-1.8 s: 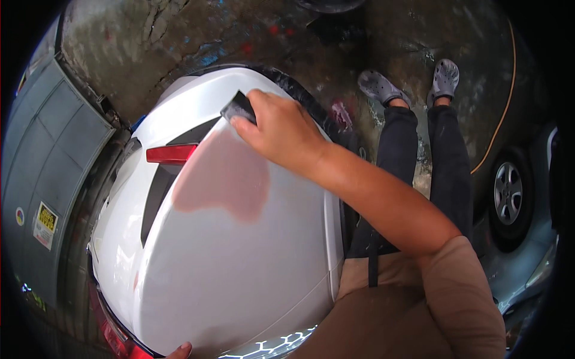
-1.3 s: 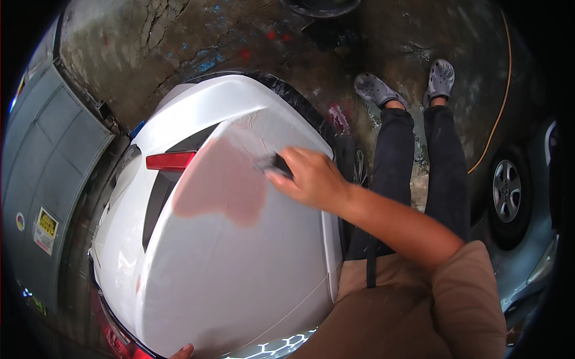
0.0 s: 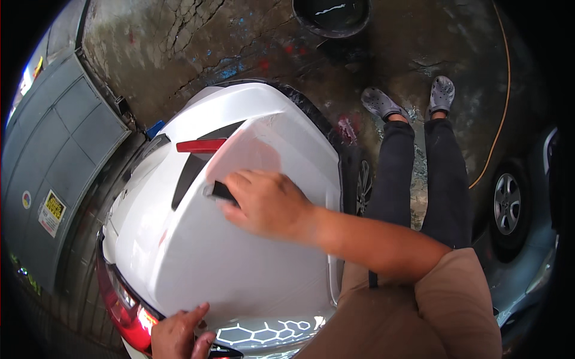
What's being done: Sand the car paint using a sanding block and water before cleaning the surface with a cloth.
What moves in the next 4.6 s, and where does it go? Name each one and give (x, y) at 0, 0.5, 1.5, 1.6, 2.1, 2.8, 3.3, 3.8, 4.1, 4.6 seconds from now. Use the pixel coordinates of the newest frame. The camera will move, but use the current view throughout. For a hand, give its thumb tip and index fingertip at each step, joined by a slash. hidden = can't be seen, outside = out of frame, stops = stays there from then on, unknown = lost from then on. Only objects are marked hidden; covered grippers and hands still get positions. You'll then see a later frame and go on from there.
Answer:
black sanding block with sandpaper: (221, 191) (438, 107) (511, 154) (513, 155) (512, 147) (483, 148) (380, 59) (332, 21) (337, 24) (351, 34)
left hand: (212, 334)/(203, 303) (237, 247)/(206, 205) (299, 186)/(273, 151) (301, 190)/(277, 155) (314, 228)/(297, 197) (314, 219)/(295, 183) (370, 146)/(351, 127) (329, 14)/(336, 17) (347, 29)/(349, 33) (351, 57)/(353, 57)
right hand: (228, 183)/(235, 167) (438, 113)/(439, 108) (511, 154)/(508, 150) (513, 154)/(510, 150) (513, 150)/(510, 142) (487, 155)/(490, 131) (386, 54)/(400, 43) (343, 10)/(348, 9) (345, 17)/(345, 16) (357, 41)/(351, 25)

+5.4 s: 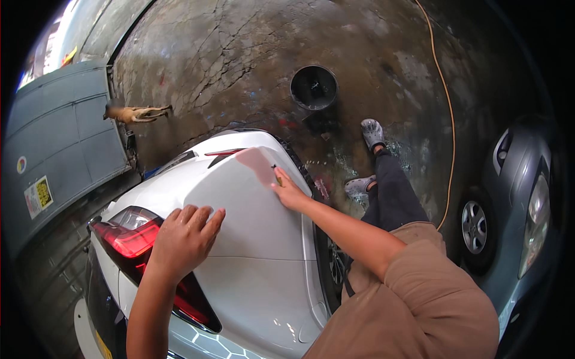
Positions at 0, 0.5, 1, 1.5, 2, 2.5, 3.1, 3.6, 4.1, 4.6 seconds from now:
black sanding block with sandpaper: (277, 175) (261, 199) (257, 186) (273, 167) (273, 178) (287, 192) (264, 154) (250, 176) (235, 178) (255, 153)
left hand: (216, 229)/(221, 212) (223, 204)/(220, 193) (219, 209)/(216, 194) (221, 207)/(217, 192) (235, 199)/(230, 189) (232, 200)/(223, 191) (234, 197)/(225, 187) (224, 198)/(216, 194) (218, 196)/(210, 198) (222, 187)/(212, 189)
right hand: (272, 184)/(276, 167) (263, 204)/(269, 181) (255, 192)/(260, 173) (260, 180)/(267, 164) (268, 183)/(269, 169) (273, 195)/(278, 179) (254, 162)/(262, 145) (243, 186)/(253, 165) (231, 184)/(238, 162) (240, 155)/(249, 143)

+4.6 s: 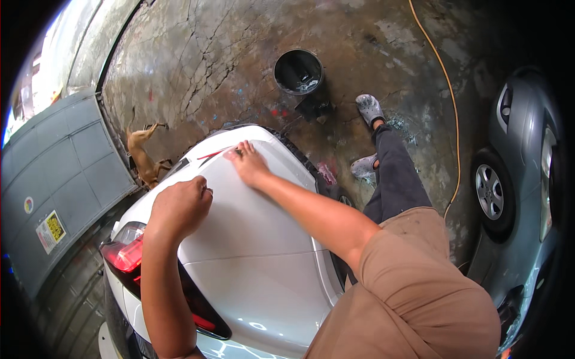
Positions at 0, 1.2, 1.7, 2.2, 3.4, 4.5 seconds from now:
black sanding block with sandpaper: (241, 153) (255, 187) (263, 188) (249, 155) (325, 57) hidden
left hand: (205, 195)/(197, 198) (201, 199)/(194, 202) (212, 212)/(202, 213) (227, 205)/(213, 181) (307, 147)/(291, 145) (319, 78)/(320, 84)
right hand: (225, 158)/(233, 144) (247, 188)/(250, 167) (255, 190)/(258, 172) (238, 158)/(250, 150) (321, 59)/(324, 64) (332, 107)/(338, 102)

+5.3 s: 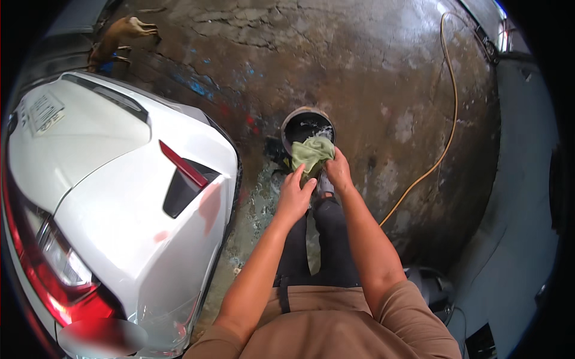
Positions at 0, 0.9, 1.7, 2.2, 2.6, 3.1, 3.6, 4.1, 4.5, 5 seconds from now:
light green cloth: (312, 153) (335, 169) (331, 167) (328, 171) (372, 253) (414, 355) (423, 219) hidden (489, 329) (449, 231)
left hand: (315, 178)/(308, 167) (320, 158)/(338, 163) (350, 170)/(355, 173) (340, 171)/(324, 171) (373, 257)/(396, 255) (422, 356)/(434, 331) (430, 201)/(419, 186) unknown
right hand: (326, 159)/(322, 145) (339, 156)/(338, 154) (309, 161)/(312, 156) (312, 157)/(317, 151) (386, 223)/(351, 216) outside (441, 230)/(437, 212) unknown

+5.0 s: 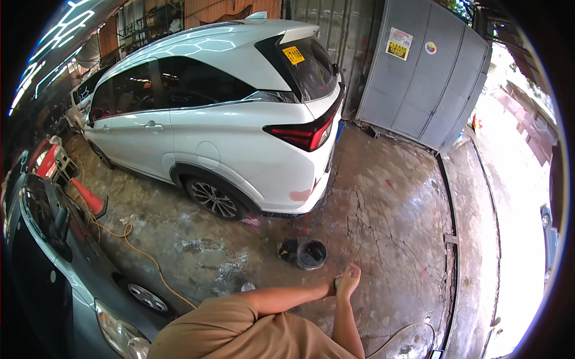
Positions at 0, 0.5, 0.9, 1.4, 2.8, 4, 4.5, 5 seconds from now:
light green cloth: (338, 283) (324, 289) (302, 267) (280, 273) (317, 164) (266, 212) (309, 211) (254, 213)
left hand: (343, 292)/(337, 284) (324, 289)/(319, 287) (288, 257)/(297, 261) (237, 267)/(236, 270) (305, 167)/(318, 164) (260, 207)/(261, 207) (305, 214)/(306, 214) (254, 216)/(255, 216)
right hand: (349, 268)/(350, 265) (337, 283)/(336, 280) (318, 295)/(316, 294) (311, 264)/(309, 263) (297, 270)/(298, 273) (261, 275)/(261, 279) (265, 270)/(265, 274) (273, 264)/(273, 268)

